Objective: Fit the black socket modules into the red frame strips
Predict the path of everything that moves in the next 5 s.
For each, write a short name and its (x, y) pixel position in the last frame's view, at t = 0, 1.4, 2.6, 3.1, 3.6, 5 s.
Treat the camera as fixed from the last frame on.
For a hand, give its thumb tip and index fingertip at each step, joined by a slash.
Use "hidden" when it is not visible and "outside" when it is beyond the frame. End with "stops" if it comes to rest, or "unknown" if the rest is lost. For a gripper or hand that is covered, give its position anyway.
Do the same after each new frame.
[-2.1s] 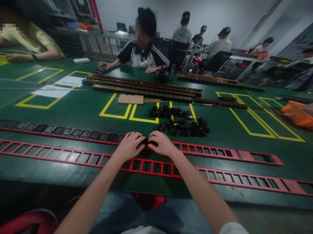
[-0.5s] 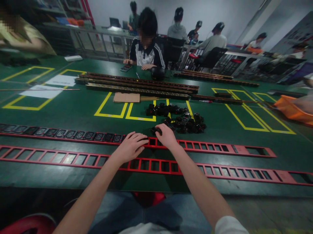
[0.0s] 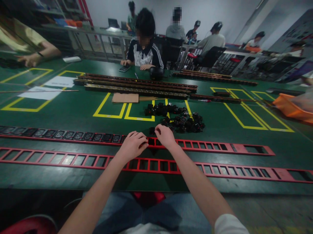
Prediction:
black socket module: (153, 131) (151, 134) (148, 142) (148, 140) (150, 141) hidden
left hand: (147, 144)/(147, 143) (143, 142)/(147, 141) (140, 143)/(147, 141) (143, 142)/(148, 139) (144, 143)/(149, 139) (152, 144)/(155, 141)
right hand: (156, 131)/(155, 131) (151, 135)/(150, 131) (150, 146)/(147, 140) (151, 145)/(151, 141) (151, 145)/(152, 140) (176, 130)/(172, 125)

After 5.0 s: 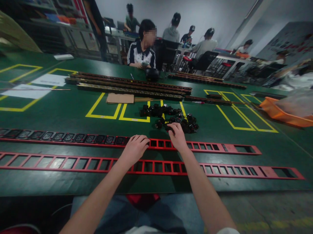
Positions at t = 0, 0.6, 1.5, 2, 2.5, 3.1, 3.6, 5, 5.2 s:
black socket module: (169, 128) (158, 141) (155, 142) stops
black socket module: hidden hidden hidden hidden hidden (165, 129) (167, 131) (163, 142) (163, 142)
right hand: (171, 131)/(167, 126) (155, 145)/(154, 138) (153, 147)/(152, 140) (154, 145)/(153, 141) (154, 145)/(153, 142) (163, 131)/(161, 129) (165, 133)/(163, 128) (161, 146)/(158, 141) (161, 146)/(158, 141)

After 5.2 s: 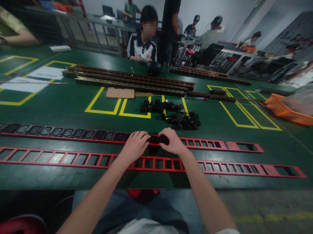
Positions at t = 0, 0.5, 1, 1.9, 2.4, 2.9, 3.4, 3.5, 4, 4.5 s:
black socket module: hidden hidden hidden hidden hidden hidden (182, 127) (182, 126) (182, 130) (189, 125)
right hand: (162, 143)/(159, 137) (162, 143)/(159, 138) (159, 144)/(158, 137) (159, 142)/(159, 138) (162, 140)/(162, 137) (163, 140)/(163, 139) (181, 130)/(180, 123) (180, 131)/(179, 122) (179, 131)/(180, 127) (191, 125)/(190, 120)

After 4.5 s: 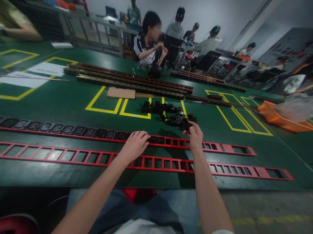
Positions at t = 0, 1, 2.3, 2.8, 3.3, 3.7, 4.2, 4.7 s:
black socket module: (187, 126) (181, 129) (173, 139) stops
right hand: (190, 126)/(189, 122) (177, 133)/(180, 124) (167, 144)/(168, 137) (167, 145)/(169, 137) (166, 147)/(170, 138) (166, 146)/(170, 137) stops

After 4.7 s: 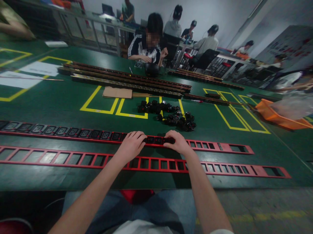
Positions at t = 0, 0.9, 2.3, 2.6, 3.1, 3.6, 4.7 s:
black socket module: hidden hidden (186, 132) (188, 131) (189, 131) (180, 137) (176, 141)
right hand: (164, 144)/(165, 139) (175, 134)/(175, 130) (181, 132)/(184, 129) (181, 131)/(188, 131) (184, 130)/(184, 131) (177, 139)/(178, 132) (171, 144)/(171, 136)

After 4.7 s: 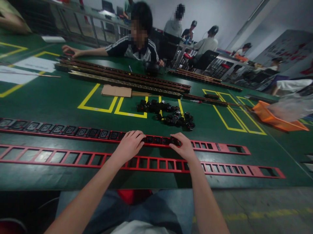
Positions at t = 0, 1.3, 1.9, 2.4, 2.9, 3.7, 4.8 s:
right hand: (170, 143)/(170, 136) (168, 146)/(169, 138) (167, 147)/(169, 139) (168, 146)/(170, 139) (168, 145)/(169, 140) (171, 146)/(171, 140) (184, 129)/(187, 121)

